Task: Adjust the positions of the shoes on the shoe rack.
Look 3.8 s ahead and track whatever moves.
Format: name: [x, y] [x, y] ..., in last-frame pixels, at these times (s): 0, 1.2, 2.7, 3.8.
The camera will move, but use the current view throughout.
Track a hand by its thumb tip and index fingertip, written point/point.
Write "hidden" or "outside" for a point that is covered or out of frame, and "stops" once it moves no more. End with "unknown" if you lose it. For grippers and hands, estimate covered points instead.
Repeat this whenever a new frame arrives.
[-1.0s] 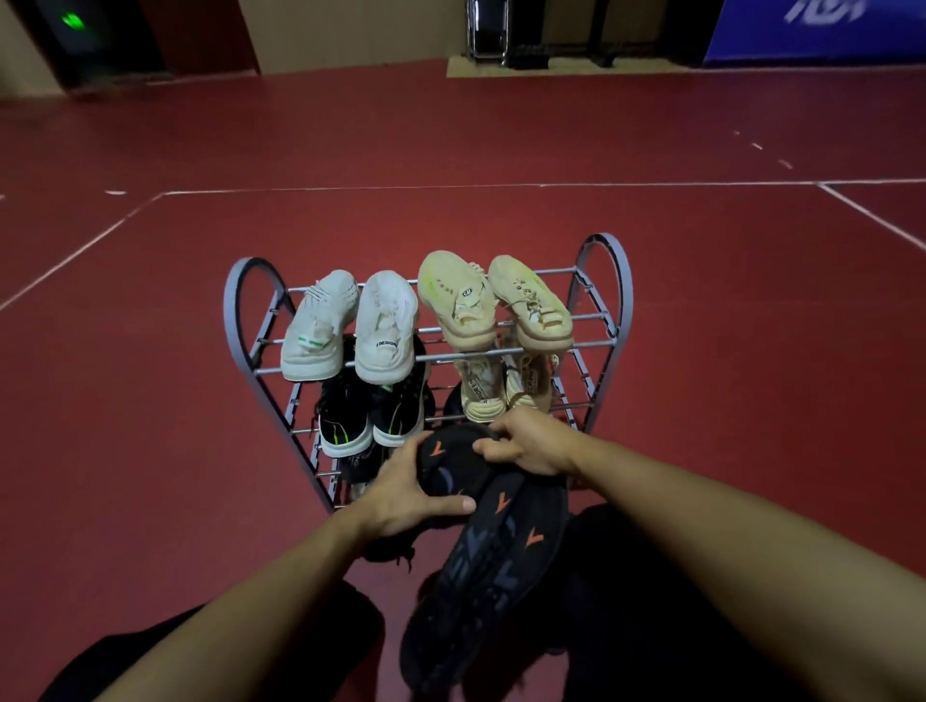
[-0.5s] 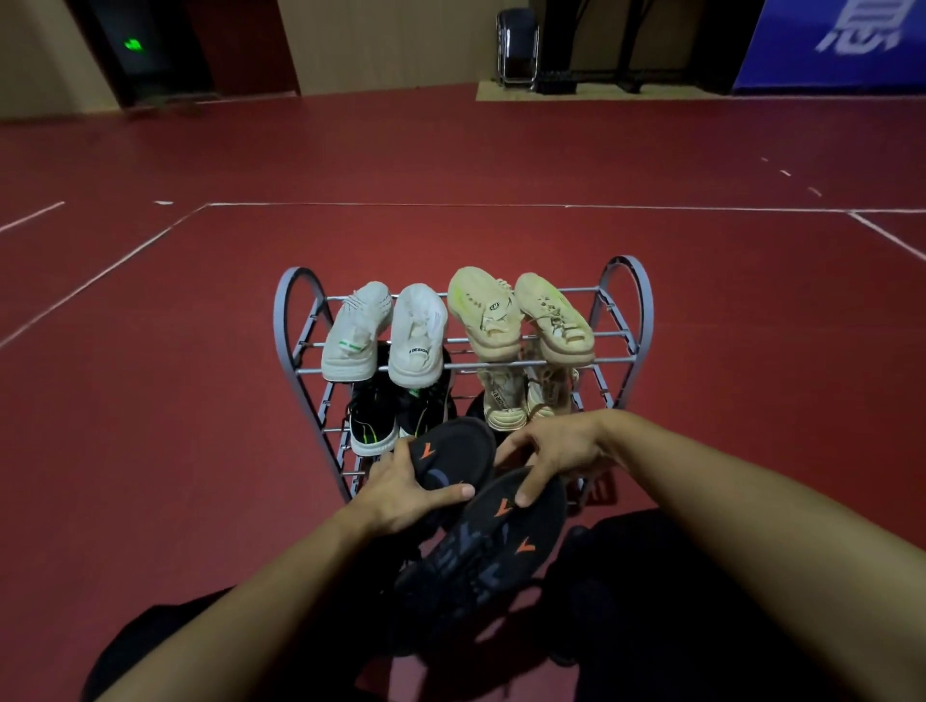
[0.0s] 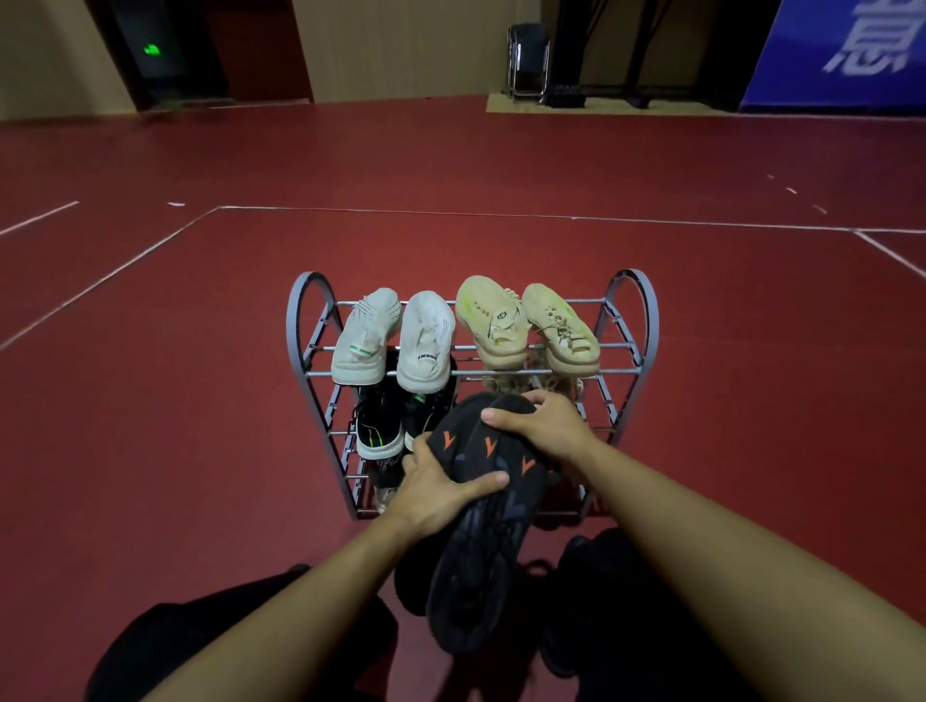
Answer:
pair of black sandals with orange logos: [475, 514] [492, 547] [512, 533] [512, 511]
left hand: [506, 478]/[443, 435] [476, 560]/[474, 568] [489, 536]/[499, 548] [506, 566]/[494, 521]
right hand: [485, 413]/[506, 416] [492, 545]/[497, 528] [533, 557]/[535, 547] [522, 547]/[539, 522]

